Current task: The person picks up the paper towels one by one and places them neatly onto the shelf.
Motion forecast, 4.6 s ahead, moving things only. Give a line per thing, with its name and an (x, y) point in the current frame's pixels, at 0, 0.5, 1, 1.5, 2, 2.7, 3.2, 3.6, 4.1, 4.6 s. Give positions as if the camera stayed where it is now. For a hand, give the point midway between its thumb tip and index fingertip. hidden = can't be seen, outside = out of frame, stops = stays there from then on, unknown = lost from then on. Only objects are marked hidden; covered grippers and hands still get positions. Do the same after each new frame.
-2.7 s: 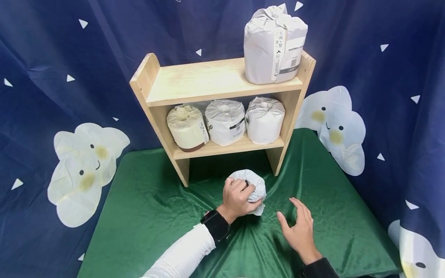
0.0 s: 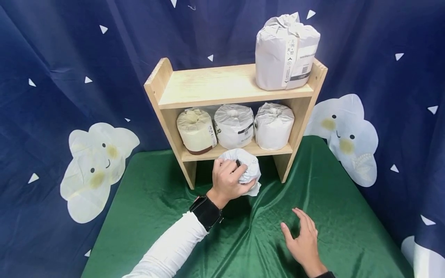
white-wrapped paper roll with cartoon print: (239, 172) (238, 169) (237, 163) (233, 154) (231, 147) (227, 134) (228, 123) (231, 117) (235, 104) (233, 83)
left hand: (250, 173) (249, 170) (249, 163) (245, 153) (244, 144) (240, 130) (240, 117) (244, 109) (248, 94) (248, 69)
right hand: (288, 219) (288, 220) (287, 222) (285, 223) (284, 224) stops

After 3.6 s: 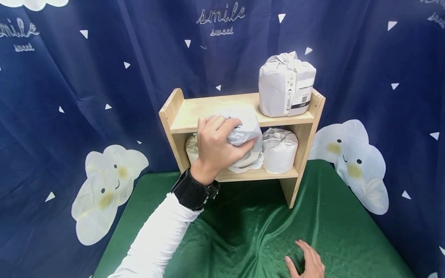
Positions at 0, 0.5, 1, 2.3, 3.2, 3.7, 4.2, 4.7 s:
white-wrapped paper roll with cartoon print: (236, 139) (239, 127) (237, 109) (242, 96) (241, 94) (241, 93) stops
left hand: (247, 132) (251, 118) (251, 97) (256, 77) (255, 75) (256, 73) (251, 70) (256, 61)
right hand: (291, 251) (292, 252) (292, 251) (299, 252) stops

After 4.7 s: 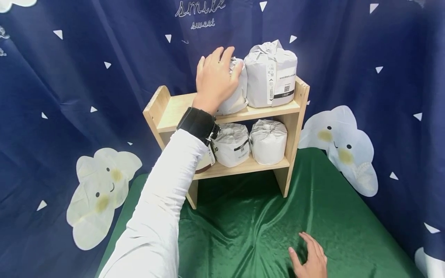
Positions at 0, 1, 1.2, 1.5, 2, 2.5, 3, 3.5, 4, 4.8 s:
left hand: (237, 53) (233, 83) (233, 94) (236, 114) (236, 147) (236, 171) (234, 192) (221, 189) (231, 191) unknown
right hand: (295, 242) (296, 239) (297, 238) (298, 237) (295, 241) (296, 243) (292, 244) (284, 220) (256, 196) (249, 190)

